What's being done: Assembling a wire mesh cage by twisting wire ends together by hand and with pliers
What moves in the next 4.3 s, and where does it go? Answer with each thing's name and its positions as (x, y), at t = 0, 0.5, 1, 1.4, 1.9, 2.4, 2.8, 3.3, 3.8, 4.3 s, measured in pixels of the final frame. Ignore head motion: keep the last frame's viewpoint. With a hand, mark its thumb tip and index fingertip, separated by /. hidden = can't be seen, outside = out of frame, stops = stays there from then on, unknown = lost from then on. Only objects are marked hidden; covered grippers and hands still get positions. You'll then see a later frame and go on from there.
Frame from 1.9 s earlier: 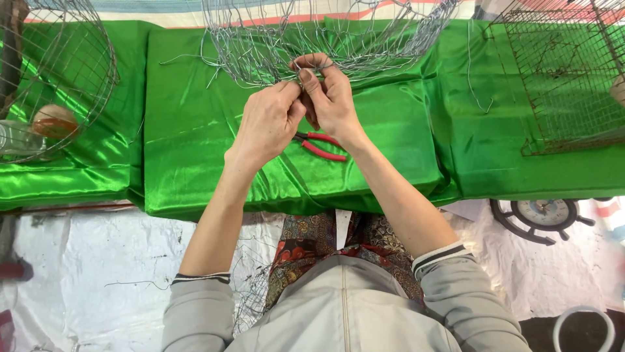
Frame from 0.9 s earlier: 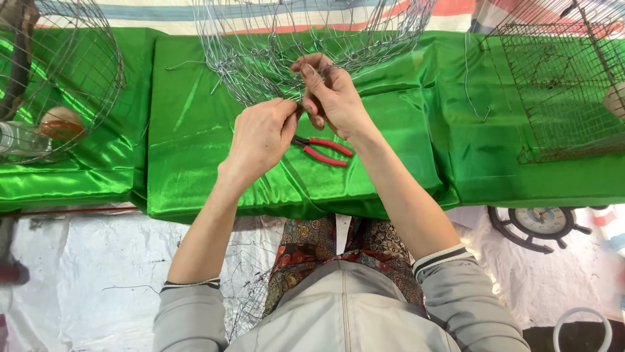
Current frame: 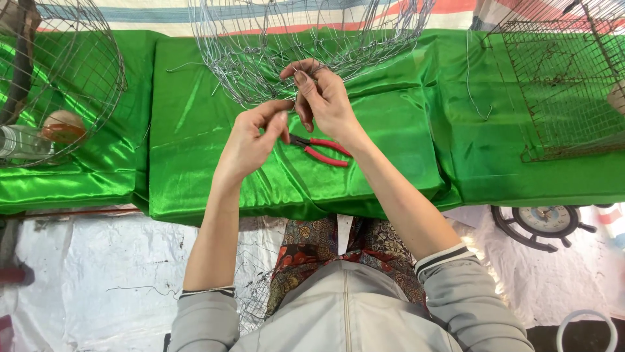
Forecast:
left hand: (286, 115)/(297, 107) (286, 109)/(291, 117) (288, 105)/(284, 114) (293, 111)/(288, 123) (295, 113)/(277, 127) (294, 110)/(285, 130) (283, 110)/(268, 121) (276, 121)/(278, 82) (291, 110)/(289, 110) (285, 87)/(278, 77)
right hand: (296, 73)/(284, 78) (289, 89)/(281, 82) (290, 86)/(281, 83) (294, 83)/(290, 88) (295, 78)/(286, 83) (291, 81)/(285, 90) (288, 77)/(282, 75) (288, 86)/(280, 84) (294, 83)/(279, 80) (296, 81)/(282, 84)

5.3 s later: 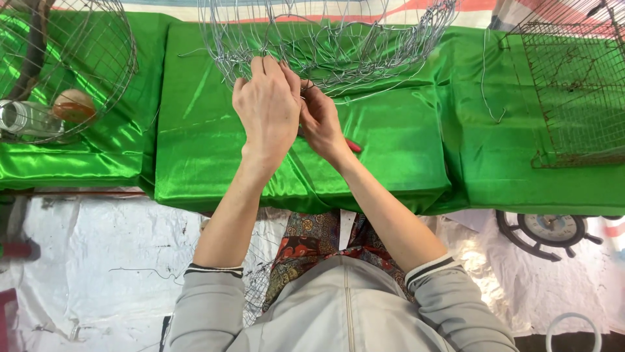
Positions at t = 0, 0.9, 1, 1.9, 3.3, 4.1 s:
silver wire mesh cage: (324, 41) (321, 47) (323, 49) (326, 48) stops
left hand: (281, 62)/(278, 77) (287, 91)/(283, 83) (287, 90)/(281, 86) (280, 87)/(264, 74) (272, 46)/(275, 52) (275, 48)/(271, 59)
right hand: (294, 95)/(285, 80) (286, 106)/(280, 95) (285, 103)/(282, 99) (288, 103)/(287, 102) (301, 103)/(295, 91) (289, 97)/(288, 94)

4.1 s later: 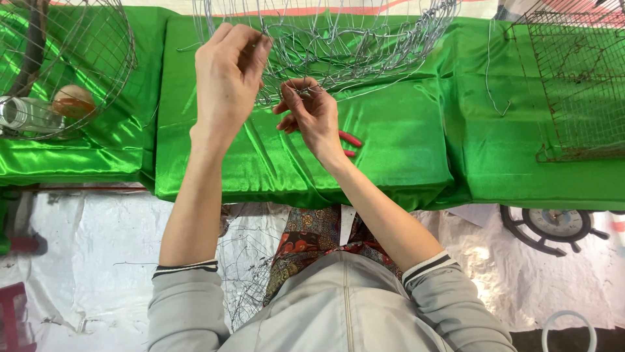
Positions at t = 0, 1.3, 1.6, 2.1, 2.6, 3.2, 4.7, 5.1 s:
silver wire mesh cage: (324, 43) (336, 38) (330, 37) (330, 38) (334, 99) (333, 94) hidden (366, 61)
short piece of silver wire: hidden hidden hidden hidden hidden hidden (241, 51) (273, 94)
left hand: (270, 40)/(265, 51) (257, 7)/(270, 30) (241, 12)/(249, 22) (264, 46)/(266, 65) (255, 183)/(261, 164) (214, 85)/(221, 85) (252, 51)/(254, 53) (270, 92)/(270, 84)
right hand: (285, 91)/(285, 88) (392, 68)/(391, 60) (385, 62)/(389, 53) (458, 70)/(466, 65) unknown

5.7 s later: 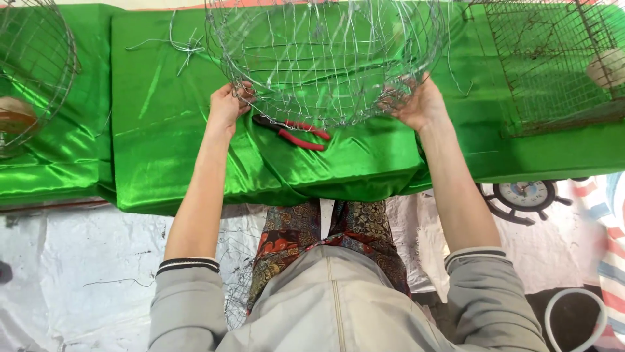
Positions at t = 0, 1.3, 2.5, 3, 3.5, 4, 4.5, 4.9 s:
silver wire mesh cage: (324, 51) outside outside (323, 11) (330, 1) outside (308, 2) (306, 3)
short piece of silver wire: (237, 92) hidden hidden outside outside outside outside outside
left hand: (239, 85)/(245, 84) (206, 34)/(214, 32) outside (184, 11)/outside outside outside outside outside
right hand: (426, 68)/(403, 74) outside outside outside outside outside outside outside

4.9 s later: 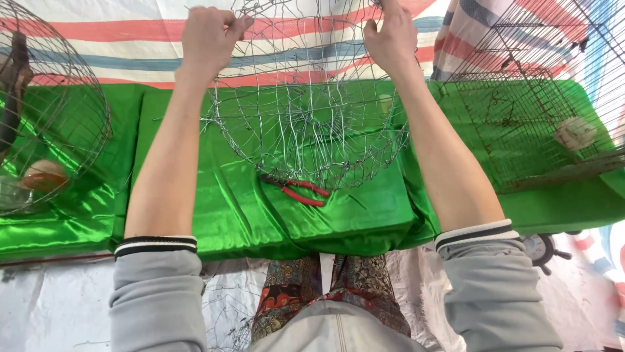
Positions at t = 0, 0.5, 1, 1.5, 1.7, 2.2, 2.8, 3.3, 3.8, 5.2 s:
silver wire mesh cage: (311, 90) (316, 93) (316, 94) (317, 94) (318, 92) (321, 92) (320, 94) (317, 93) (319, 95) (325, 86)
short piece of silver wire: (190, 21) (182, 25) (188, 20) (189, 19) (193, 19) (205, 21) (209, 19) (205, 19) (202, 18) (173, 32)
left hand: (254, 17)/(239, 38) (237, 38)/(233, 41) (237, 33)/(229, 44) (238, 31)/(229, 40) (228, 33)/(224, 28) (230, 38)/(232, 37) (228, 30)/(233, 39) (229, 32)/(227, 43) (229, 28)/(227, 39) (221, 65)/(205, 39)
right hand: (375, 23)/outside (351, 44)/outside (351, 44)/(374, 6) (353, 40)/(375, 11) (355, 41)/(378, 7) (362, 41)/(382, 15) (358, 41)/(379, 19) (356, 43)/(367, 10) (355, 43)/(367, 27) (445, 44)/(445, 27)

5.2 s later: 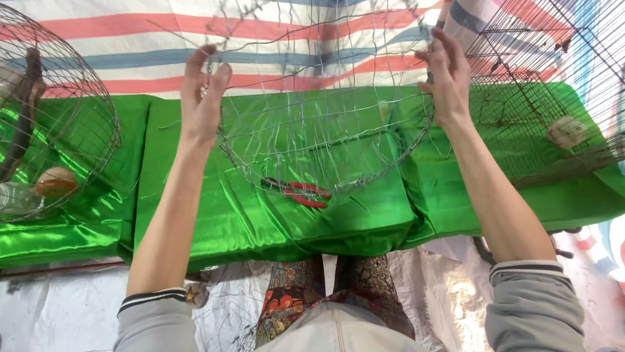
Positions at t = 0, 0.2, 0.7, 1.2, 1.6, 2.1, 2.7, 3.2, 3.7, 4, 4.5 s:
silver wire mesh cage: (324, 88) (317, 85) (315, 93) (310, 98) (308, 98) (312, 99) (310, 101) (313, 104) (317, 103) (324, 103) (324, 101)
short piece of silver wire: (186, 41) (188, 60) (193, 101) (196, 107) (192, 111) (191, 116) (195, 108) (192, 105) (191, 104) (212, 102) (234, 99)
left hand: (229, 69)/(214, 47) (224, 85)/(216, 62) (213, 100)/(210, 84) (211, 103)/(208, 87) (208, 108)/(207, 91) (211, 111)/(211, 94) (208, 108)/(211, 94) (206, 105)/(216, 89) (200, 108)/(217, 92) (229, 99)/(238, 89) (249, 105)/(255, 90)
right hand: (433, 46)/(433, 32) (432, 60)/(436, 38) (410, 81)/(423, 50) (383, 96)/(397, 68) (378, 96)/(401, 48) (399, 61)/(404, 58) (398, 66)/(405, 61) (406, 61)/(413, 58) (403, 65)/(420, 52) (377, 79)/(378, 11) (268, 117)/(281, 107)

